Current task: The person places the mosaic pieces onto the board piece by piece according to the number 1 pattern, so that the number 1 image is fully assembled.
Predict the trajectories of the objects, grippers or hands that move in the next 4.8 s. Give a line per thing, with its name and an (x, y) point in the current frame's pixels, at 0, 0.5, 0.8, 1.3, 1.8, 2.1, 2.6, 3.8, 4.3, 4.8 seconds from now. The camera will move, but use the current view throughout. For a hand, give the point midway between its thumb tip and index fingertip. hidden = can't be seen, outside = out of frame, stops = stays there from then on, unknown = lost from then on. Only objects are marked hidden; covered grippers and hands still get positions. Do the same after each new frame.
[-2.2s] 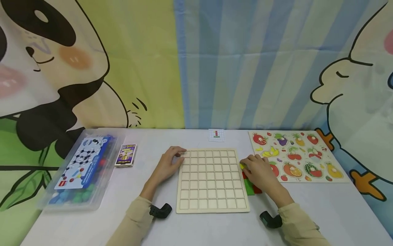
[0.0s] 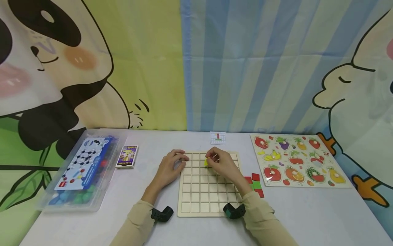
red square mosaic piece: (260, 193) (260, 193) (260, 193) (260, 193) (260, 193) (260, 193) (260, 193) (261, 196) (259, 193) (245, 181)
right hand: (206, 159) (202, 160) (201, 162) (202, 164) (224, 176) (243, 185) (260, 197) (260, 200) (259, 198) (244, 185)

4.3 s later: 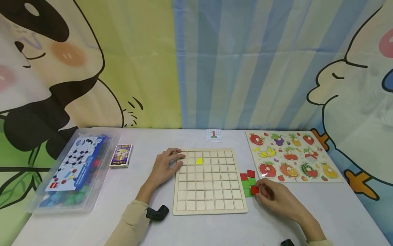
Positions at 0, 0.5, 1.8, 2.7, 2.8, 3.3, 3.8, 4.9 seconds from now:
red square mosaic piece: (255, 190) (240, 178) (211, 163) (206, 161) (206, 160) (206, 157) stops
right hand: (254, 195) (240, 183) (210, 165) (206, 161) (206, 161) (224, 163) (242, 176) (242, 176)

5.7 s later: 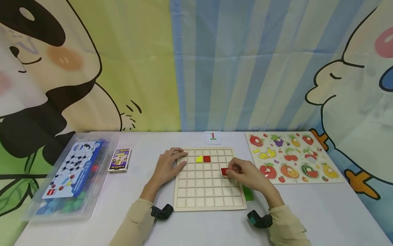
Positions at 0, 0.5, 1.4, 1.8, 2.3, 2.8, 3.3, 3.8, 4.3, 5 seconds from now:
red square mosaic piece: (225, 172) (216, 169) (208, 165) stops
red square mosaic piece: (252, 175) (252, 175) (252, 175) (252, 175) (252, 175) (252, 175) (252, 175) hidden hidden (243, 171)
right hand: (227, 173) (217, 170) (209, 164) (209, 165) (209, 167) (209, 167) (209, 168) (221, 171) (241, 172) (238, 174)

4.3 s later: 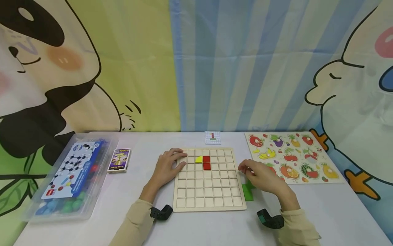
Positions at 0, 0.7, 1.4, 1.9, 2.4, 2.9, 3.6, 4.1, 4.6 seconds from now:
red square mosaic piece: hidden (243, 172) (242, 171) (235, 170) (223, 175) (211, 172) (207, 173) stops
right hand: (240, 173) (238, 174) (238, 174) (230, 173) (219, 175) (210, 174) (207, 177) stops

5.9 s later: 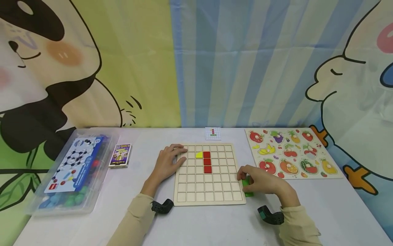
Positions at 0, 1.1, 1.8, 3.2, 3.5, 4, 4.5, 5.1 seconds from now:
green square mosaic piece: (246, 182) (246, 181) (234, 176) (199, 176) stops
right hand: (240, 186) (242, 185) (232, 176) (199, 176) (199, 178) (201, 179) (211, 180) (230, 184)

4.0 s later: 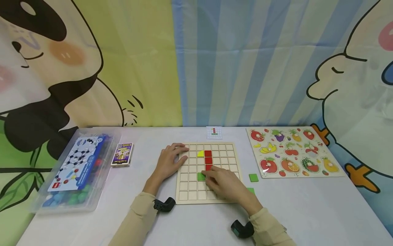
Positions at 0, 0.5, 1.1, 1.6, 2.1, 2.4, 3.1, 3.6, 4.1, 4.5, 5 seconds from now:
green square mosaic piece: (251, 191) hidden hidden (249, 192) (251, 194) (251, 193) (243, 188) (237, 184) (229, 180) (218, 177) (212, 176)
right hand: (202, 178) (212, 178) (231, 183) (240, 191) (247, 198) (248, 196) (239, 191) (232, 188) (224, 184) (214, 181) (210, 179)

